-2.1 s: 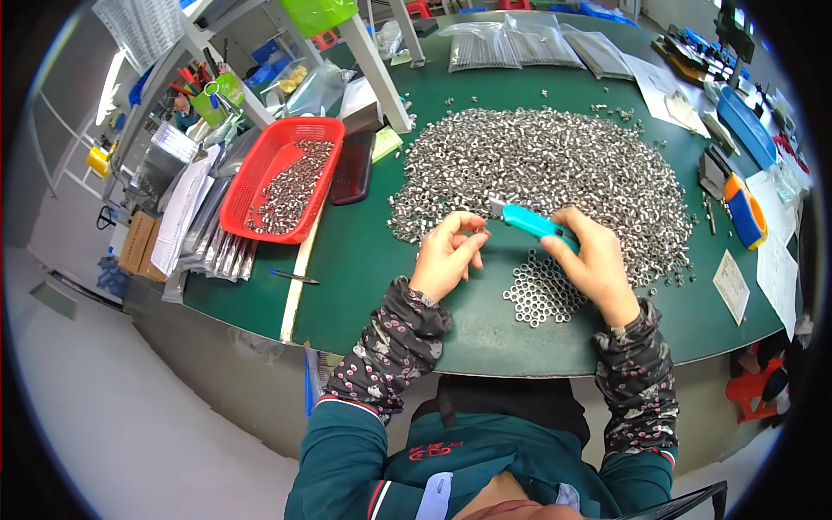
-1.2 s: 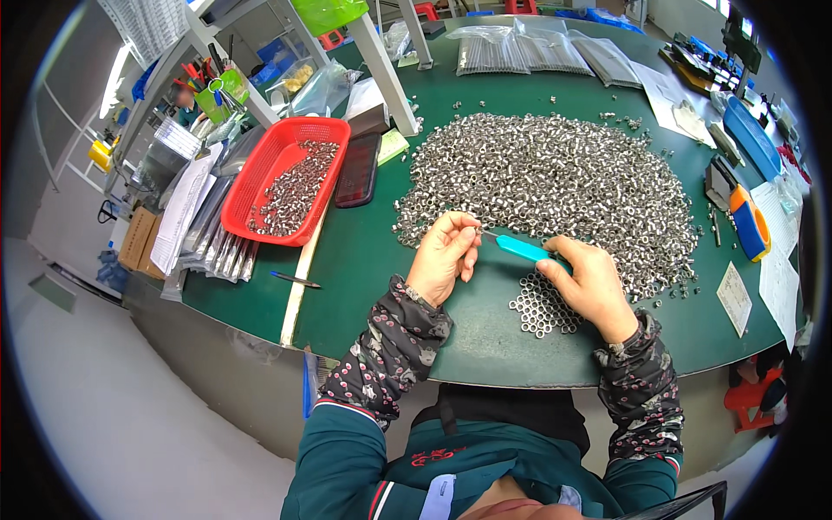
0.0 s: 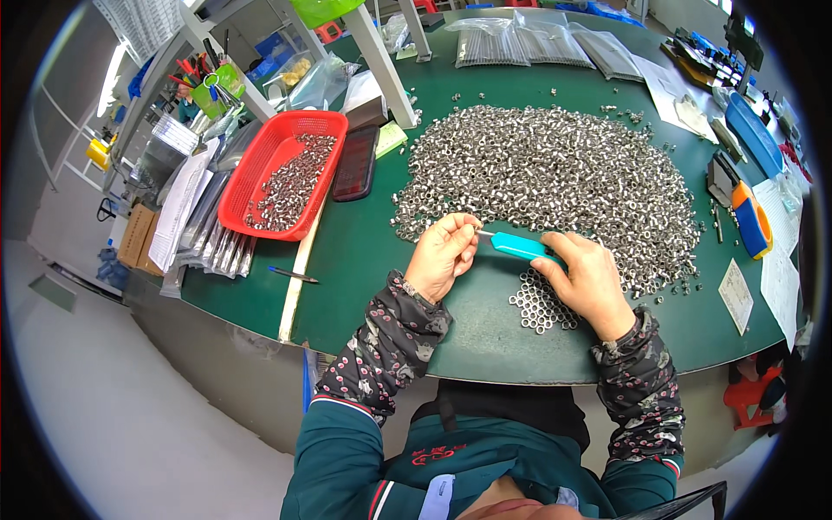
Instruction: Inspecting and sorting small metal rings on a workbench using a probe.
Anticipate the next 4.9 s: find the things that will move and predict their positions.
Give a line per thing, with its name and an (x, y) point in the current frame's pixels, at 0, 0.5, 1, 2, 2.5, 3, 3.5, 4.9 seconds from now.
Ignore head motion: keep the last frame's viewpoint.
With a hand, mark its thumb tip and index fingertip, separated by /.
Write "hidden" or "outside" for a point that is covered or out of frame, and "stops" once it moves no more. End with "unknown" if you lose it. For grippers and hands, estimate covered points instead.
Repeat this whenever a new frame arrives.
small metal ring: (476, 229) (476, 229) (476, 231) (472, 246) (478, 256) (485, 261) (476, 227) (474, 233)
left hand: (470, 224)/(478, 224) (470, 224)/(477, 227) (470, 224)/(476, 230) (470, 233)/(469, 247) (480, 247)/(472, 262) (487, 253)/(480, 267) (467, 228)/(472, 225) (466, 230)/(472, 228)
right hand: (536, 263)/(546, 246) (536, 265)/(548, 244) (537, 266)/(549, 245) (542, 269)/(550, 247) (551, 268)/(554, 242) (566, 255)/(558, 237) (542, 263)/(549, 243) (535, 265)/(546, 249)

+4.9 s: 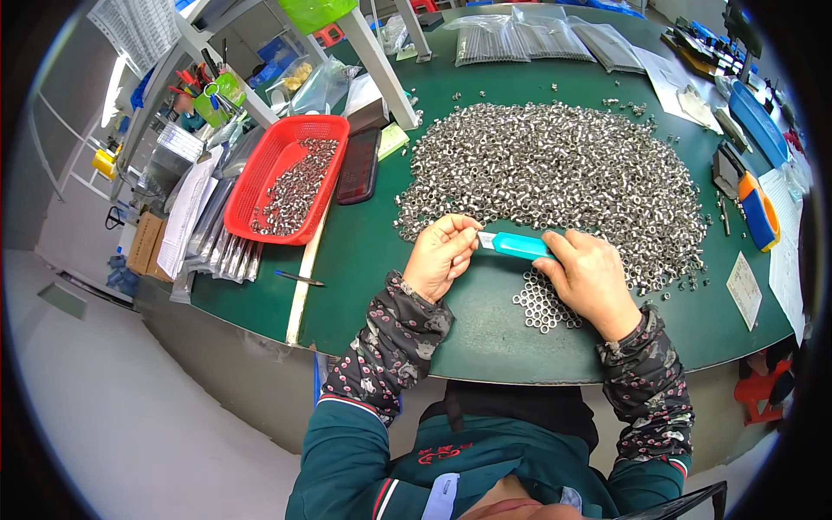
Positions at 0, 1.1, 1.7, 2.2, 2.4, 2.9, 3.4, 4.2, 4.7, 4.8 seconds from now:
teal utility knife: (524, 246) (525, 248) (526, 252) (525, 246) (522, 251) (528, 238) (533, 232) (534, 231) (525, 246) (524, 247)
right hand: (539, 264)/(550, 247) (544, 266)/(556, 250) (543, 266)/(559, 262) (543, 265)/(557, 253) (541, 267)/(553, 257) (546, 260)/(557, 242) (551, 254)/(563, 233) (550, 250)/(561, 235) (541, 262)/(555, 249) (541, 263)/(554, 250)

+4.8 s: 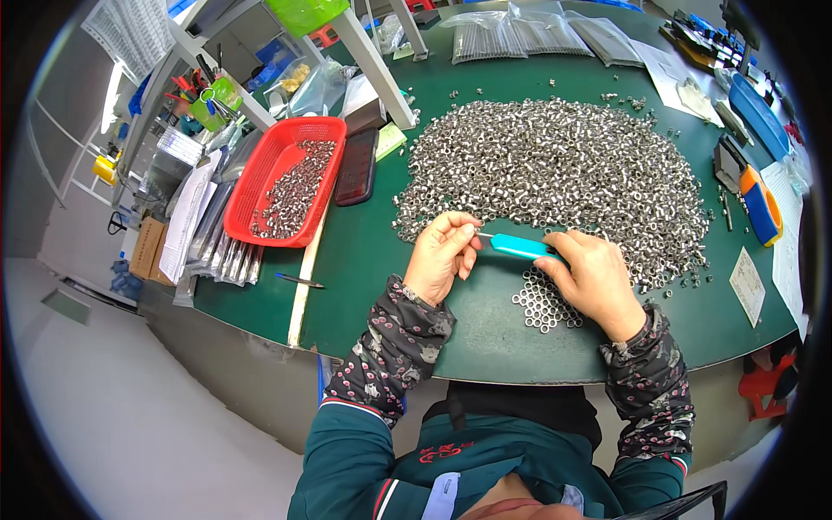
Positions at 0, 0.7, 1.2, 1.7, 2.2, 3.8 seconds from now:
teal utility knife: (523, 247) (544, 211) (549, 207) (537, 230) (531, 238) (524, 244)
small metal ring: hidden (526, 272) (524, 274) (484, 232) (483, 224) (477, 234)
left hand: (468, 225)/(478, 222) (465, 221)/(476, 234) (516, 281)/(520, 266) (473, 233)/(478, 228) (472, 228)/(481, 216) (474, 230)/(482, 228)
right hand: (540, 263)/(553, 249) (563, 231)/(574, 212) (568, 229)/(579, 211) (554, 248)/(566, 228) (549, 254)/(560, 235) (545, 261)/(555, 240)

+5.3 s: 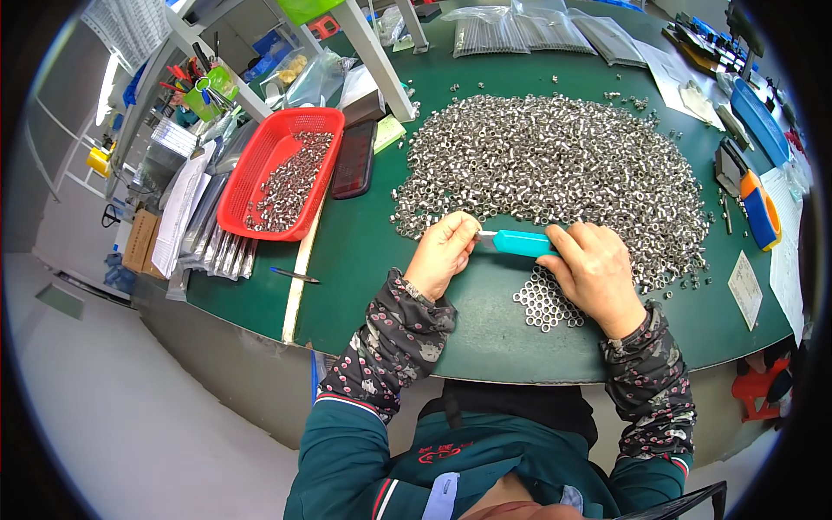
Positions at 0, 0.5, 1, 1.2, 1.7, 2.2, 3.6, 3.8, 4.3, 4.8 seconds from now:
small metal ring: (478, 233) (476, 242) (482, 255) (487, 258) (486, 243) (479, 222) (479, 233) (480, 234) (478, 226) (479, 223)
left hand: (472, 222)/(478, 233) (474, 226)/(473, 243) (484, 245)/(475, 263) (490, 249)/(480, 268) (482, 234)/(483, 249) (471, 225)/(475, 217) (473, 231)/(480, 230) (474, 231)/(480, 231) (466, 219)/(475, 229) (468, 222)/(473, 219)

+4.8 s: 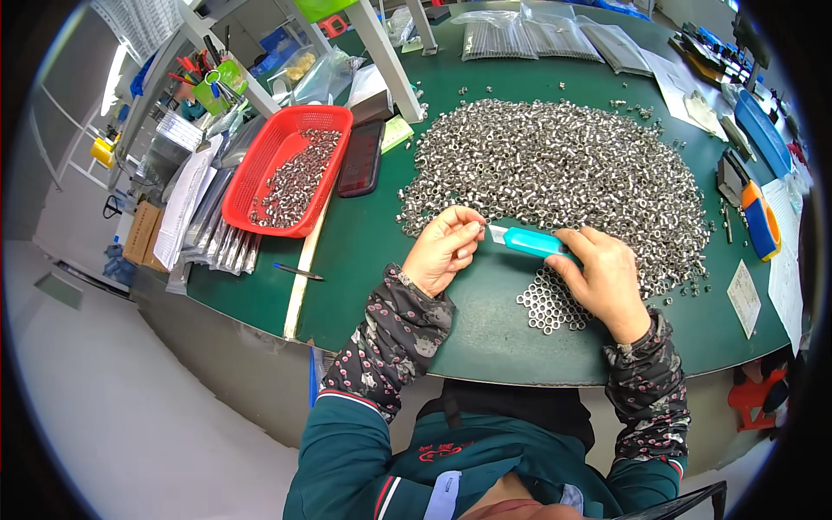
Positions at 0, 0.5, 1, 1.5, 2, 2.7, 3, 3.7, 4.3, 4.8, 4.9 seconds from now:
small metal ring: (484, 225) (484, 231) (480, 232) (474, 225) (513, 267) (473, 222) (476, 223) (474, 223) (478, 219) stops
left hand: (474, 224)/(478, 222) (473, 226)/(479, 227) (472, 223)/(482, 228) (463, 215)/(474, 229) (511, 245)/(516, 262) (462, 209)/(475, 227) (464, 210)/(477, 228) (462, 213)/(472, 226) (468, 216)/(481, 214) (472, 219)/(474, 218) (475, 219)/(473, 219)
right hand: (554, 259)/(565, 238) (546, 267)/(553, 250) (545, 264)/(554, 244) (554, 263)/(562, 237) (508, 265)/(533, 240) (555, 254)/(561, 230) (546, 263)/(557, 246) (551, 256)/(561, 239) (548, 259)/(558, 243) (545, 261)/(551, 251) (546, 261)/(553, 253)

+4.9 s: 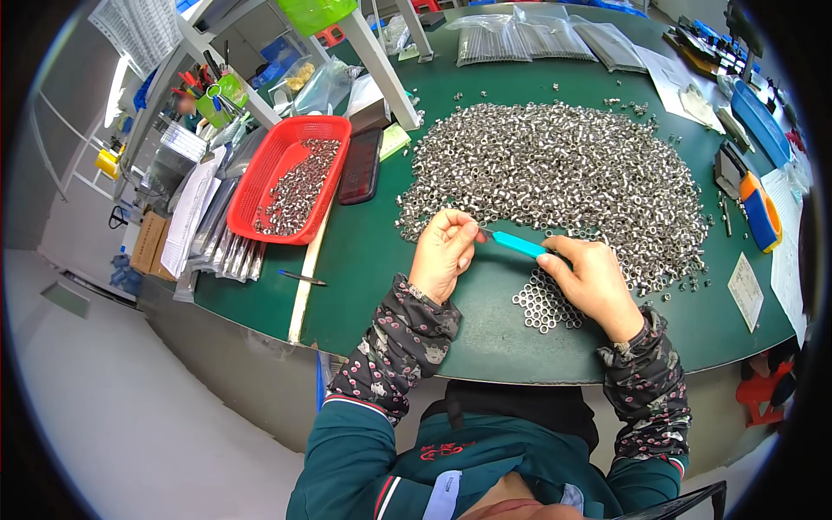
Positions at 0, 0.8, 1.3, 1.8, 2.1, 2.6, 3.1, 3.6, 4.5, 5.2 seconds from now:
teal utility knife: (523, 244) (523, 245) (522, 247) (528, 236) (522, 247) (533, 229) (525, 249) (534, 229) (537, 223) (540, 230)
small metal ring: (516, 299) (516, 299) (516, 299) (516, 299) (516, 299) (516, 299) (516, 299) (516, 299) (516, 299) (488, 243)
left hand: (471, 223)/(470, 223) (478, 232)/(470, 226) (472, 230)/(467, 230) (470, 227)/(466, 228) (468, 225)/(467, 227) (472, 228)/(474, 229) (470, 227)/(473, 230) (468, 225)/(471, 225) (479, 242)/(484, 239) (481, 245)/(485, 246)
right hand: (542, 261)/(549, 253) (544, 260)/(552, 256) (541, 265)/(550, 254) (547, 257)/(559, 239) (543, 265)/(551, 254) (552, 252)/(562, 232) (544, 264)/(551, 253) (553, 250)/(562, 229) (559, 243)/(568, 224) (558, 250)/(568, 230)

